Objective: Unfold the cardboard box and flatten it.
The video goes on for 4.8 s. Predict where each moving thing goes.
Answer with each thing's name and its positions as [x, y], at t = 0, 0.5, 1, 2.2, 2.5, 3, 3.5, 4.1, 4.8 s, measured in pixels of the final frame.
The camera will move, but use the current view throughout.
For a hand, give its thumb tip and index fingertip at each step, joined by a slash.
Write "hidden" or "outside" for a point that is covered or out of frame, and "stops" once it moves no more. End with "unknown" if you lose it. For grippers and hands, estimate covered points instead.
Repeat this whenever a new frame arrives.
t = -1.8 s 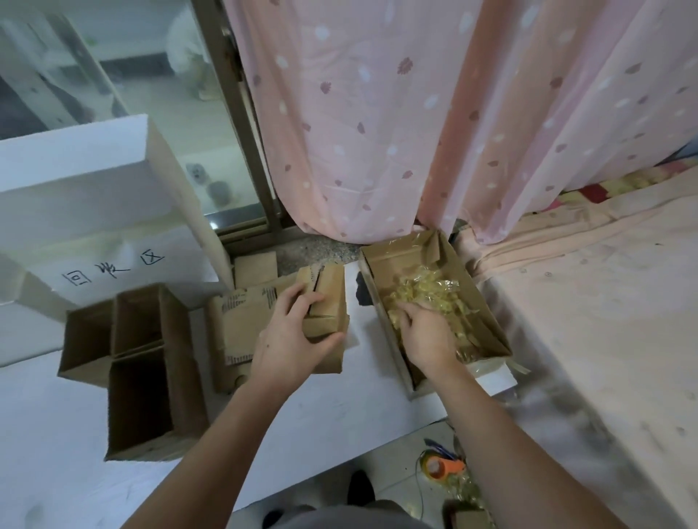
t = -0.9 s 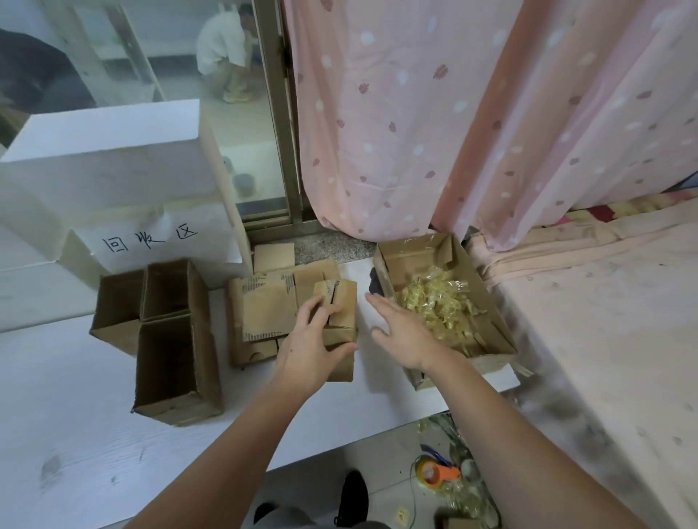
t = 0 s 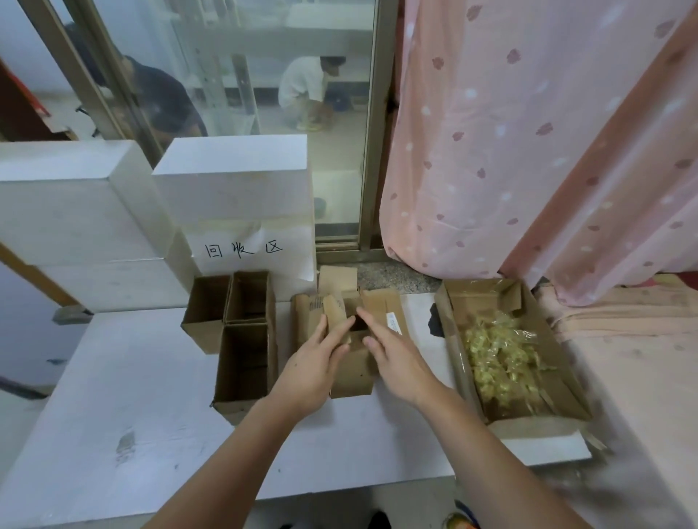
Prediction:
small brown cardboard box: [353, 347] [349, 334] [342, 296] [336, 313] [333, 324] [339, 330] [345, 327] [345, 316] [356, 330]
left hand: [348, 342]/[356, 312] [333, 333]/[333, 300] [332, 310]/[326, 278] [305, 306]/[308, 307] [328, 333]/[304, 294] [324, 341]/[309, 301] [295, 342]/[301, 297] [300, 309]/[299, 274] [343, 330]/[309, 275]
right hand: [368, 338]/[357, 307] [372, 325]/[372, 299] [318, 322]/[373, 260] [365, 332]/[361, 291] [354, 335]/[356, 301] [367, 345]/[369, 313] [392, 336]/[377, 299] [370, 357]/[382, 280] [394, 308]/[388, 287]

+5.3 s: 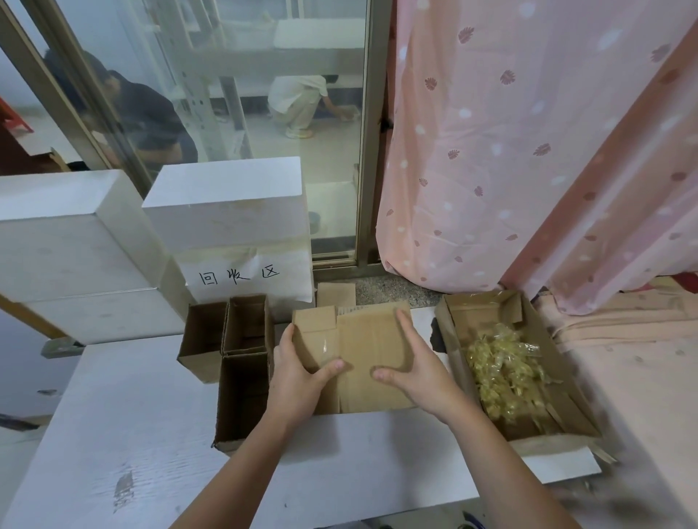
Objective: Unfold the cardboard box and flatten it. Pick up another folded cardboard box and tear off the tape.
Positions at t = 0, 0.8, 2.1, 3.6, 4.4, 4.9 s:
small brown cardboard box: [354, 359] [353, 352] [356, 351] [376, 356] stops
left hand: [348, 361]/[293, 320] [341, 365]/[321, 331] [347, 359]/[353, 345] [166, 373]/[169, 348] [167, 366]/[175, 339] [178, 374]/[181, 339]
right hand: [370, 374]/[397, 310] [365, 364]/[384, 324] [369, 365]/[367, 341] [173, 381]/[206, 348] [179, 371]/[209, 341] [177, 376]/[212, 341]

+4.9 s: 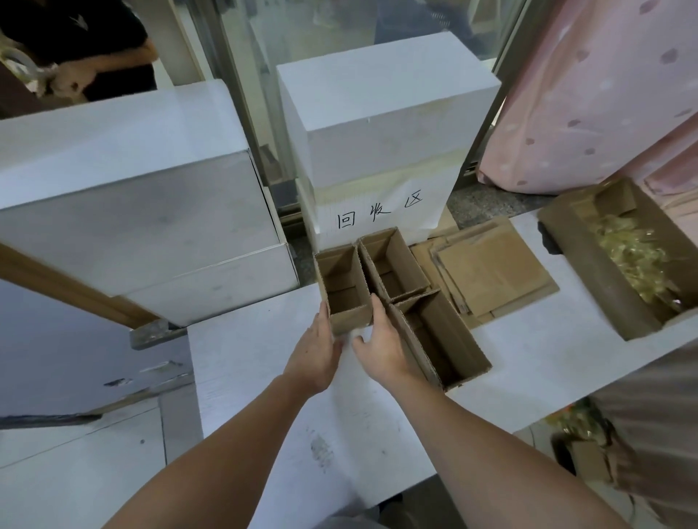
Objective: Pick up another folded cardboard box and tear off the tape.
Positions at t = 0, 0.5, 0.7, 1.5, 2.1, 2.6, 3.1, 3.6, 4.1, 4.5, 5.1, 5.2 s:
small taped brown cardboard box: [344, 289] [342, 279] [353, 278] [539, 282] [601, 228] [625, 207] [669, 203] [658, 244] [674, 239] [691, 252] [693, 267] [692, 264]
left hand: [349, 333]/[332, 296] [325, 315]/[316, 279] [328, 304]/[317, 265] [544, 291]/[540, 253] [613, 241]/[609, 204] [641, 215]/[630, 185] outside outside/[687, 198] outside outside outside outside
right hand: [352, 336]/[375, 291] [352, 338]/[379, 275] [356, 334]/[403, 268] [577, 321]/[623, 254] [640, 250]/[675, 202] [676, 262]/outside outside outside outside outside outside outside

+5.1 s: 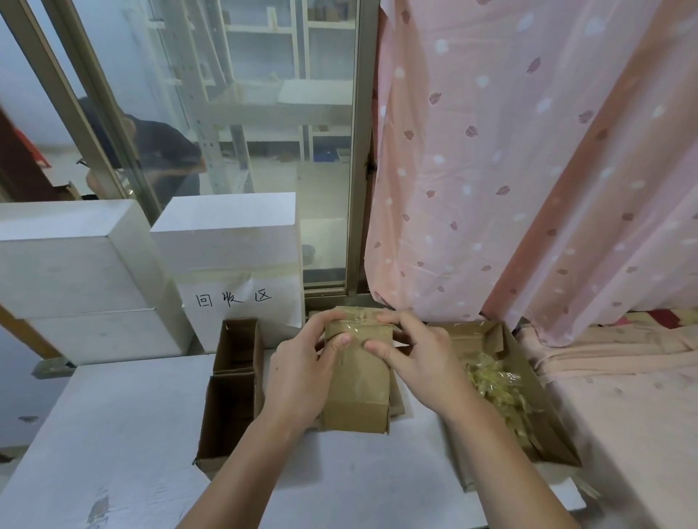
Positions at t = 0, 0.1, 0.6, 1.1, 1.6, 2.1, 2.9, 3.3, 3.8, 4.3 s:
small taped brown cardboard box: [358, 369] [362, 367] [372, 366] [376, 366] [366, 357] [367, 361] [366, 357] [356, 358] [355, 359] [345, 345]
left hand: [347, 332]/[347, 309] [352, 332]/[354, 310] [358, 320]/[351, 307] [350, 311]/[347, 308] [381, 341]/[353, 279] [376, 342]/[345, 288] [377, 362]/[359, 298] [366, 363]/[336, 281] [377, 356]/[341, 285] [380, 343]/[341, 275]
right hand: [367, 342]/[376, 318] [376, 332]/[380, 320] [377, 327]/[385, 316] [362, 333]/[379, 304] [378, 307]/[385, 313] [363, 317]/[385, 318] [373, 330]/[380, 318] [375, 325]/[371, 317] [360, 329]/[364, 304] [362, 309]/[368, 304]

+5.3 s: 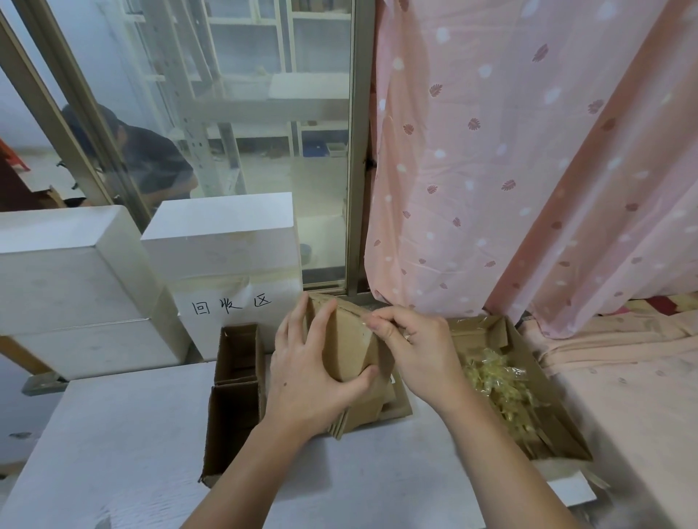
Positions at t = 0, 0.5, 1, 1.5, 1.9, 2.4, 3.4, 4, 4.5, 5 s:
small taped brown cardboard box: [351, 362] [357, 360] [361, 368] [349, 364] [342, 356] [340, 361] [324, 365] [330, 375] [324, 377] [318, 372]
left hand: [374, 367]/[334, 295] [379, 366]/[332, 294] [377, 366]/[334, 304] [365, 369]/[332, 314] [357, 363]/[325, 308] [348, 358]/[321, 308] [329, 360]/[304, 310] [331, 371]/[310, 316] [320, 370]/[303, 314] [310, 361]/[299, 305]
right hand: [373, 317]/[363, 317] [364, 320]/[361, 316] [354, 323]/[349, 330] [348, 322]/[342, 327] [335, 353]/[321, 318] [346, 310]/[335, 313] [338, 318]/[327, 313] [339, 326]/[336, 331] [348, 323]/[339, 318] [350, 322]/[340, 312]

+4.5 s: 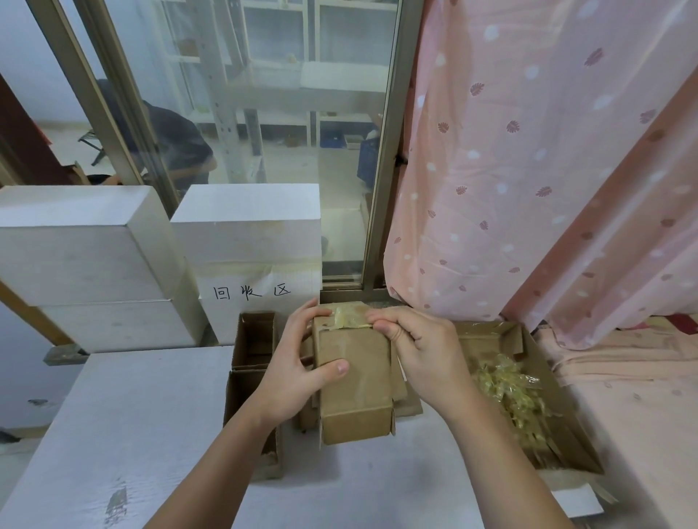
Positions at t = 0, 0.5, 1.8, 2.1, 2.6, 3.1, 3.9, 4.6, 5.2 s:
small taped brown cardboard box: [353, 373] [348, 368] [364, 342] [361, 348] [360, 356] [356, 361] [351, 365] [361, 367] [354, 347]
left hand: [351, 366]/[334, 309] [341, 356]/[331, 299] [374, 371]/[334, 293] [363, 374]/[339, 305] [367, 383]/[342, 306] [359, 391]/[336, 313] [352, 393]/[327, 317] [369, 393]/[349, 316] [361, 370]/[330, 300]
right hand: [380, 321]/[370, 315] [383, 320]/[374, 309] [353, 335]/[350, 336] [359, 329]/[354, 336] [354, 330]/[348, 331] [356, 335]/[348, 332] [351, 369]/[331, 359] [350, 337]/[336, 325] [357, 319]/[339, 312]

